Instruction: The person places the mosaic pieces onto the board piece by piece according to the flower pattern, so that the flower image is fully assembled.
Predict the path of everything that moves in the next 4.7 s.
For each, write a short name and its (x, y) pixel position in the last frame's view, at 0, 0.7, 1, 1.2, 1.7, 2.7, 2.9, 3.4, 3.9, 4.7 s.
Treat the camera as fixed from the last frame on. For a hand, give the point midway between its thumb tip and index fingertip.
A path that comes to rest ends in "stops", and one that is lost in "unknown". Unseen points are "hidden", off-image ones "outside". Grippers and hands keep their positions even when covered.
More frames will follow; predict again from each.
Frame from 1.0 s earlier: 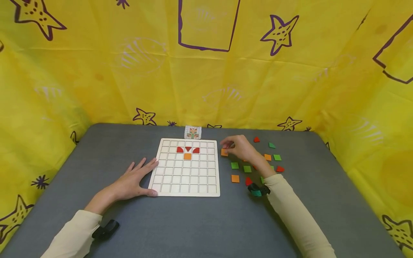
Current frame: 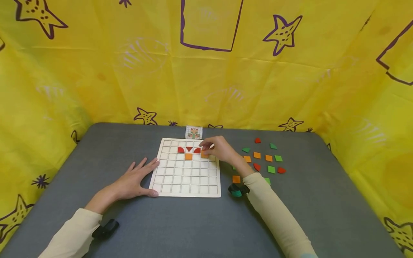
orange square tile: (205, 154) (196, 157) stops
right hand: (199, 151) (190, 154) (190, 155) (190, 155) (191, 155) (219, 151) (228, 150) (245, 154) (245, 158) (240, 153)

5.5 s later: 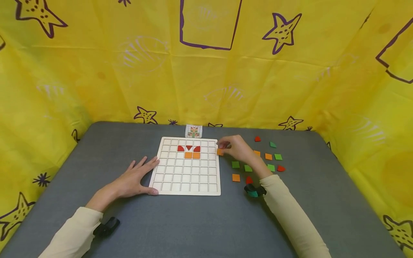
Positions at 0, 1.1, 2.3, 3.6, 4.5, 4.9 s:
orange square tile: (220, 152) (191, 149) (180, 154) stops
right hand: (216, 149) (188, 147) (175, 152) (181, 152) (221, 147) (239, 148)

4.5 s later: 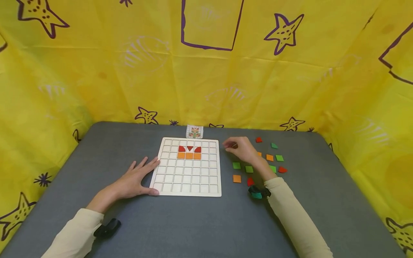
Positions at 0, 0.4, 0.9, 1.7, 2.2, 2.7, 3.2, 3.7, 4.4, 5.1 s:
orange square tile: (259, 154) (259, 154) (259, 154) (258, 155) (257, 156) (250, 154) (238, 152) (224, 152) (205, 156) (199, 155)
right hand: (222, 148) (240, 149) (256, 153) (257, 154) (255, 151) (248, 150) (235, 148) (221, 149) (201, 153) (196, 152)

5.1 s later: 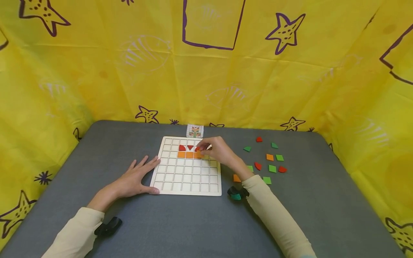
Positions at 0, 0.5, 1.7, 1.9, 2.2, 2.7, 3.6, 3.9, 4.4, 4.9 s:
orange square tile: (199, 154) (189, 160) stops
right hand: (196, 152) (185, 157) (185, 160) (188, 158) (199, 155) (224, 150) (268, 143) (271, 144) (274, 143) (269, 144)

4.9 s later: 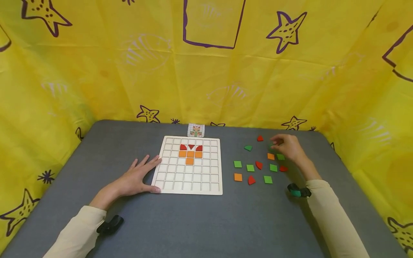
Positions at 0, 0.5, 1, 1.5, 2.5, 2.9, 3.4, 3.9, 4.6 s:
dark green quarter-circle tile: (273, 147) (261, 148) (244, 149) (231, 153) (201, 156) (197, 161) stops
right hand: (270, 144) (258, 146) (242, 148) (228, 151) (197, 157) (194, 160) (193, 160) (193, 160) (213, 153)

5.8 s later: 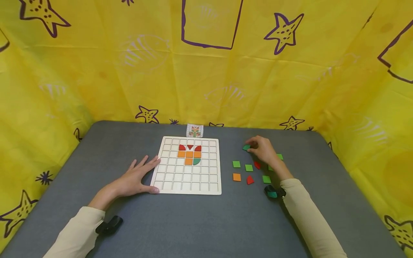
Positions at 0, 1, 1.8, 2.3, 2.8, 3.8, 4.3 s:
dark green quarter-circle tile: (247, 148) (238, 145) (219, 147) (203, 152) (193, 154) (182, 159) (181, 160)
right hand: (245, 148) (234, 143) (214, 145) (198, 150) (187, 151) (174, 155) (173, 157)

